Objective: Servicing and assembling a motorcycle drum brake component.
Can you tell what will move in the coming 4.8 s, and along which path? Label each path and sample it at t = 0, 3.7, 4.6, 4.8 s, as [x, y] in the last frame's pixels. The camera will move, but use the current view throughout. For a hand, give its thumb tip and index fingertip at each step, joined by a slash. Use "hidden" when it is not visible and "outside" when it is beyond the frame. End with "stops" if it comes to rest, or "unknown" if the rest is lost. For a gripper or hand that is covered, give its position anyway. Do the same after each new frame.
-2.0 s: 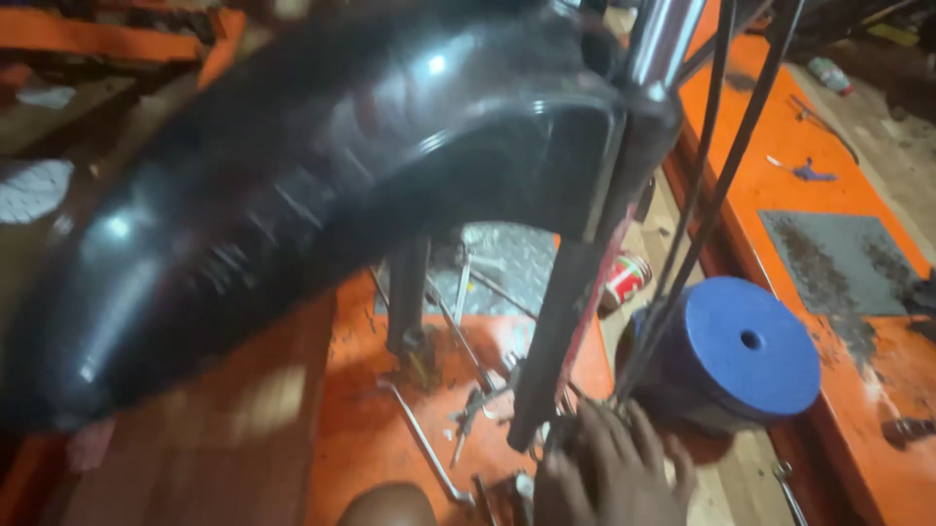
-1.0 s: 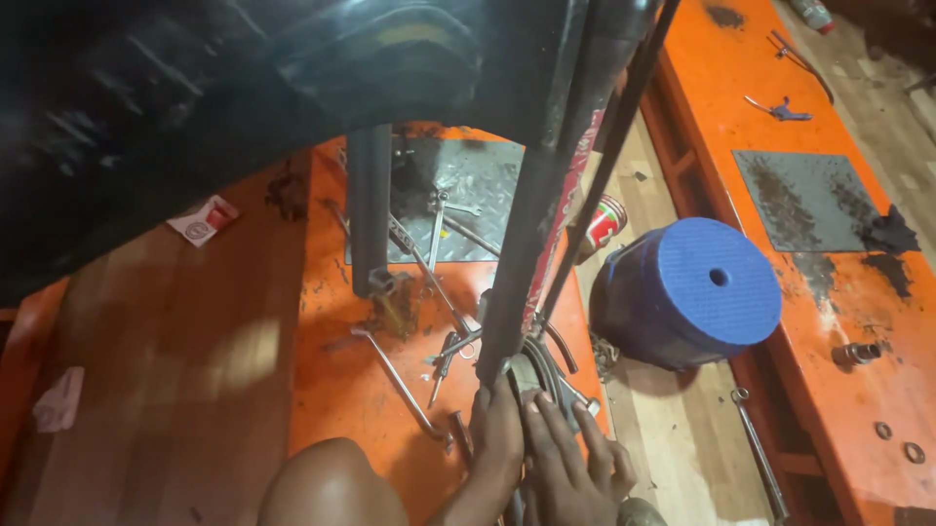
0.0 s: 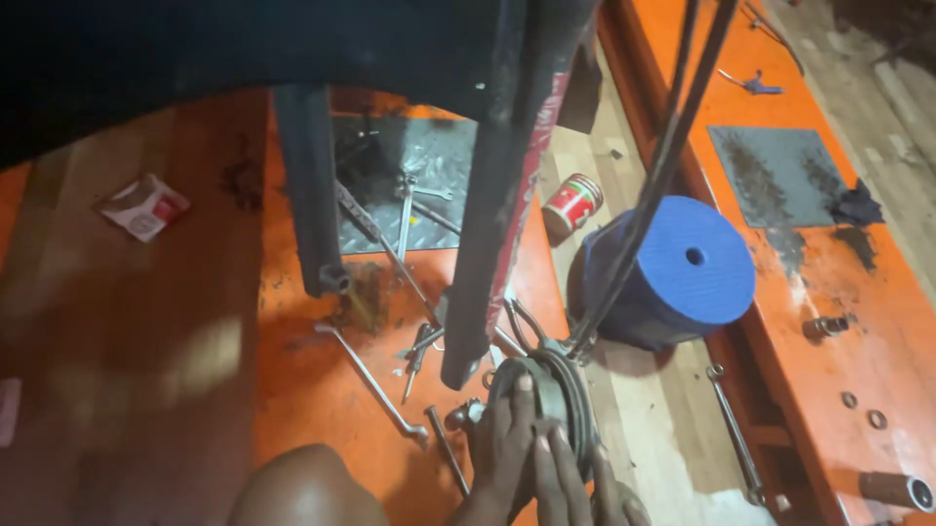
round drum brake plate with shoes: [547, 409] [544, 388] [565, 409] [563, 399]
left hand: [548, 417]/[524, 372] [517, 511]/[509, 486] [519, 353]/[558, 377] [515, 356]/[544, 374]
right hand: [535, 477]/[547, 424] [523, 452]/[556, 375] [541, 468]/[568, 414] [520, 459]/[554, 385]

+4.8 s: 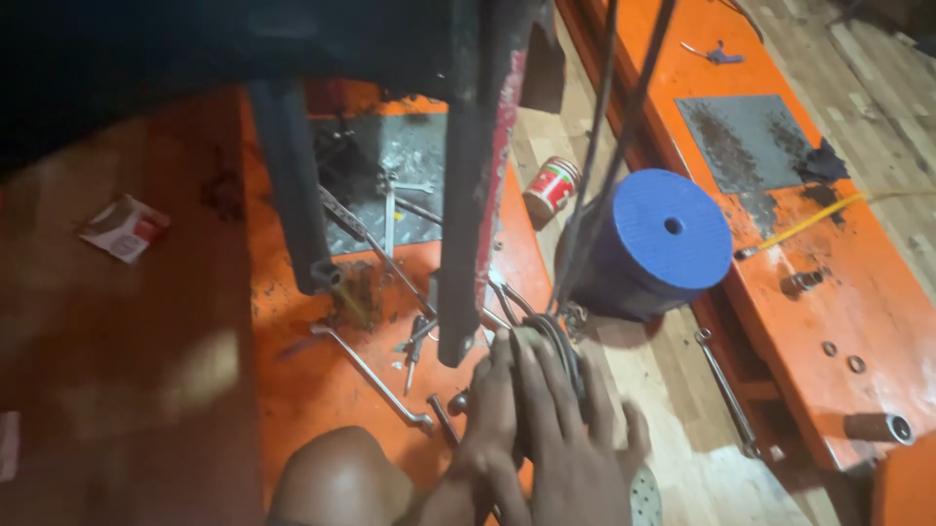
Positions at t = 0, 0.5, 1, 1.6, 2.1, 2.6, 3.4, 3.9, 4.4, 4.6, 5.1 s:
round drum brake plate with shoes: [547, 374] [556, 379] [569, 380] [560, 386] [555, 359] [553, 361] [584, 360] [579, 329] [595, 370] [612, 378] [629, 357]
small piece of sandpaper: hidden hidden hidden hidden hidden hidden hidden hidden hidden [669, 286] [697, 380]
left hand: [497, 338]/[527, 353] [501, 338]/[533, 355] [527, 335]/[565, 350] [523, 346]/[561, 347] [515, 332]/[559, 349] [555, 338]/[566, 322] [542, 323]/[579, 341] [548, 294]/[579, 318] [564, 310]/[587, 313] [578, 323]/[594, 336] [607, 306]/[612, 346]
right hand: [510, 433]/[535, 359] [526, 447]/[543, 382] [543, 441]/[553, 361] [512, 465]/[542, 368] [510, 411]/[542, 327] [490, 419]/[542, 326] [550, 449]/[604, 378] [562, 383]/[590, 329] [591, 294]/[589, 260] [701, 260]/[690, 243] [706, 404]/[726, 371]

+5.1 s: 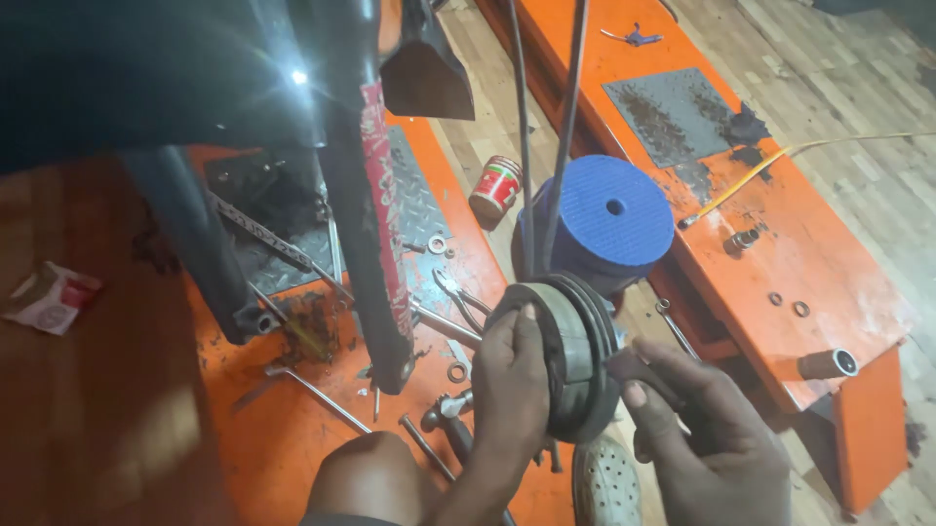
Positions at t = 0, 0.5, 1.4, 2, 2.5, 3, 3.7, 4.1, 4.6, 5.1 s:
round drum brake plate with shoes: [562, 355] [545, 346] [541, 330] [525, 335] [541, 345] [532, 358] [522, 353] [523, 356] [526, 365] [514, 364]
small piece of sandpaper: [626, 367] [589, 356] hidden hidden hidden hidden [545, 369] hidden hidden hidden
left hand: [533, 308]/[545, 346] [516, 310]/[539, 333] [502, 295]/[524, 320] [490, 303]/[513, 326] [489, 313]/[527, 323] [487, 311]/[522, 311] [481, 305]/[506, 333] [477, 305]/[493, 317] [478, 313]/[500, 325] [474, 317]/[496, 332]
right hand: [635, 390]/[651, 354] [577, 407]/[588, 365] [560, 366]/[578, 329] [510, 400]/[533, 327] [515, 417]/[525, 345] [579, 299]/[569, 260] [559, 371]/[566, 354] [548, 337]/[560, 331] [535, 356]/[550, 340] [525, 331]/[544, 308]

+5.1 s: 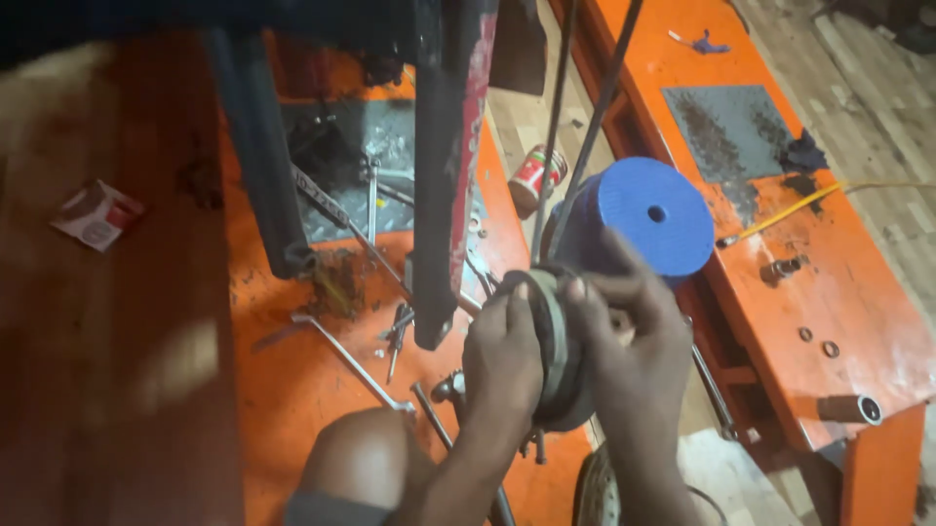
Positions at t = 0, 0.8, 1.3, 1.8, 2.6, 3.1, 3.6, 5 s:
round drum brake plate with shoes: [553, 345] [549, 346] [552, 350] [543, 344] [538, 344] [546, 353] [548, 348] [578, 319]
left hand: [522, 291]/[538, 311] [517, 299]/[523, 313] [512, 297]/[528, 312] [512, 300]/[528, 308] [512, 301]/[520, 329] [526, 306]/[534, 332] [534, 305]/[538, 326] [543, 308]/[574, 309]
right hand: [577, 310]/[599, 292] [576, 317]/[587, 311] [569, 338]/[584, 337] [562, 319]/[568, 323] [558, 294]/[565, 293] [563, 310]/[573, 310] [577, 308]/[594, 289] [537, 393]/[588, 304]

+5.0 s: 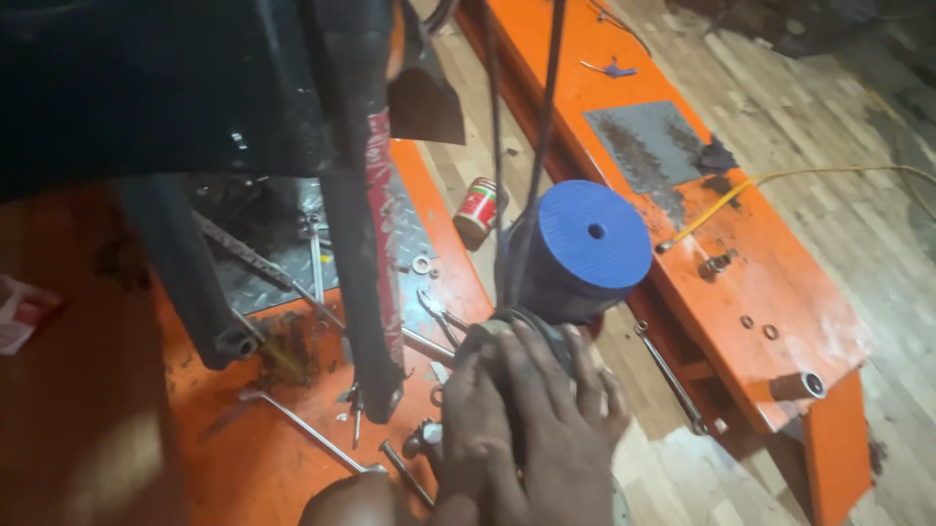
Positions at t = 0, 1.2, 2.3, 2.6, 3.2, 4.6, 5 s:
round drum brake plate with shoes: [519, 358] [501, 351] [505, 375] [495, 374] [500, 380] [506, 378] [473, 369]
left hand: [484, 352]/[515, 348] [456, 343]/[496, 338] [467, 348]/[494, 340] [461, 341]/[500, 336] [461, 340]/[492, 334] [462, 363]/[491, 367] [471, 369]/[488, 358]
right hand: [487, 444]/[521, 347] [480, 410]/[492, 341] [506, 424]/[506, 376] [496, 436]/[495, 374] [483, 473]/[499, 393] [498, 417]/[498, 360] [431, 432]/[463, 333]

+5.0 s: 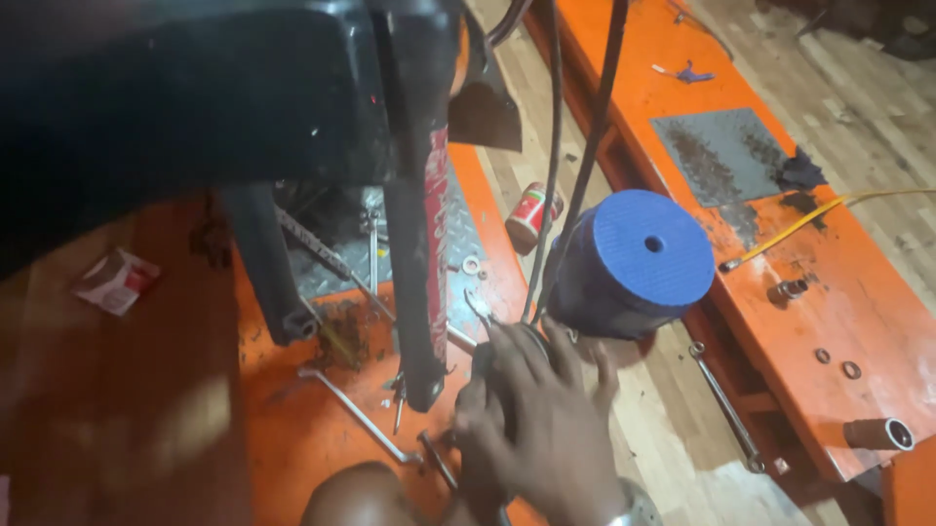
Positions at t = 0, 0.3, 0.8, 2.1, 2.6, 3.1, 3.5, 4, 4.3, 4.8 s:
round drum brake plate with shoes: [515, 373] [530, 361] [530, 391] hidden hidden [504, 379] [508, 374] [528, 415] [546, 374] [540, 347]
left hand: [513, 373]/[531, 364] [487, 384]/[522, 374] [496, 363]/[528, 360] unknown
right hand: [470, 428]/[508, 337] [492, 422]/[516, 336] [496, 471]/[523, 389] [485, 381]/[497, 326] [482, 368]/[488, 352] [449, 406]/[458, 383] [464, 460]/[498, 381] [537, 334]/[536, 325] [626, 331]/[610, 308] [547, 396]/[547, 357]

